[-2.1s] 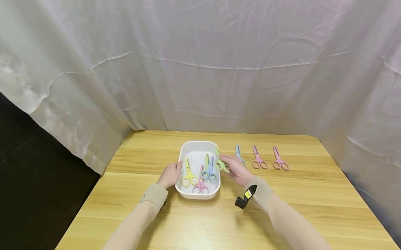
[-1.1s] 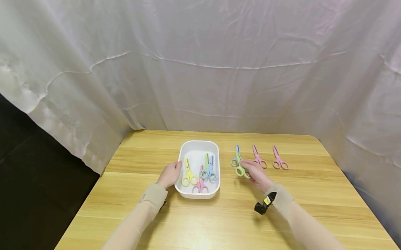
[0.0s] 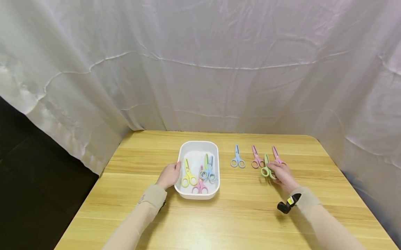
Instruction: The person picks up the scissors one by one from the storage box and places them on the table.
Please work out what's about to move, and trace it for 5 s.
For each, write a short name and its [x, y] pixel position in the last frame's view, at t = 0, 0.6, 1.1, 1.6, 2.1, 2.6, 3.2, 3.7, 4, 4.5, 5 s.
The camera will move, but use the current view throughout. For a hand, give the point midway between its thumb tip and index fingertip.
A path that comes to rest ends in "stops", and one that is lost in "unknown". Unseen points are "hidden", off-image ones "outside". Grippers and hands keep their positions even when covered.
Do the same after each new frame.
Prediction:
green scissors: [267, 169] [285, 166] [299, 165] [301, 163] stops
right hand: [267, 164] [282, 161] [298, 160] [301, 160] [302, 162] [306, 161] [306, 162] [303, 164] [304, 168] [304, 169] [305, 165]

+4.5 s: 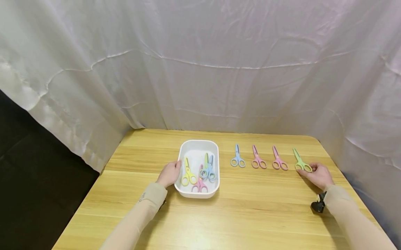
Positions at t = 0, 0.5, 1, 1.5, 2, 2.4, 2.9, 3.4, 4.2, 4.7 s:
right hand: [305, 169] [306, 165] [305, 158] [290, 149] [275, 145] [263, 144] [251, 143] [238, 145] [219, 149] [207, 149]

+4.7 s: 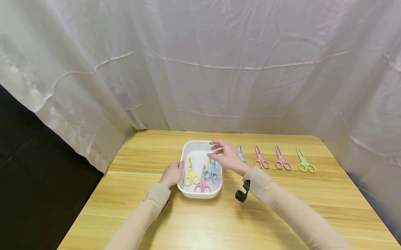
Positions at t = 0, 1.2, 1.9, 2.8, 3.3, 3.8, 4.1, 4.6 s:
right hand: [209, 150] [192, 166] [193, 166] [192, 167] [191, 170] stops

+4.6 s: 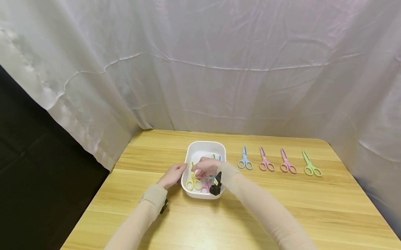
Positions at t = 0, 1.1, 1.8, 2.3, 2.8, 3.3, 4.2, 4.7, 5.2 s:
yellow scissors: [193, 178] [192, 179] [191, 179] [191, 179] [189, 178] [190, 178] [193, 174] [193, 173] [195, 171]
right hand: [194, 172] [193, 175] [189, 181] [189, 180] [188, 179] [189, 178] [190, 174] [191, 175] [192, 172]

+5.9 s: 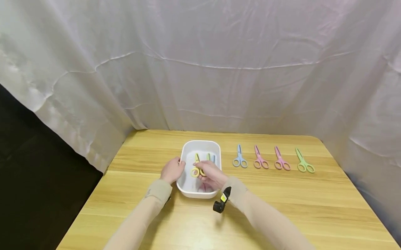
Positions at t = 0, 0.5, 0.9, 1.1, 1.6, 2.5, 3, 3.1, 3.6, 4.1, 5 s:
yellow scissors: [198, 167] [206, 166] [214, 166] [219, 166] [230, 170] [241, 181] [243, 185] [244, 186] [244, 188] stops
right hand: [195, 167] [204, 163] [211, 164] [218, 165] [228, 167] [240, 178] [243, 183] [244, 184] [246, 187] stops

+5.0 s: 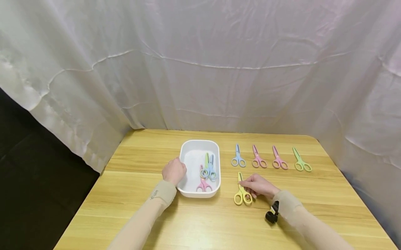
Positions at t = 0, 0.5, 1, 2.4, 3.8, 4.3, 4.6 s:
right hand: [244, 188] [245, 190] [244, 189] [245, 188] [235, 165] [223, 161] [211, 162]

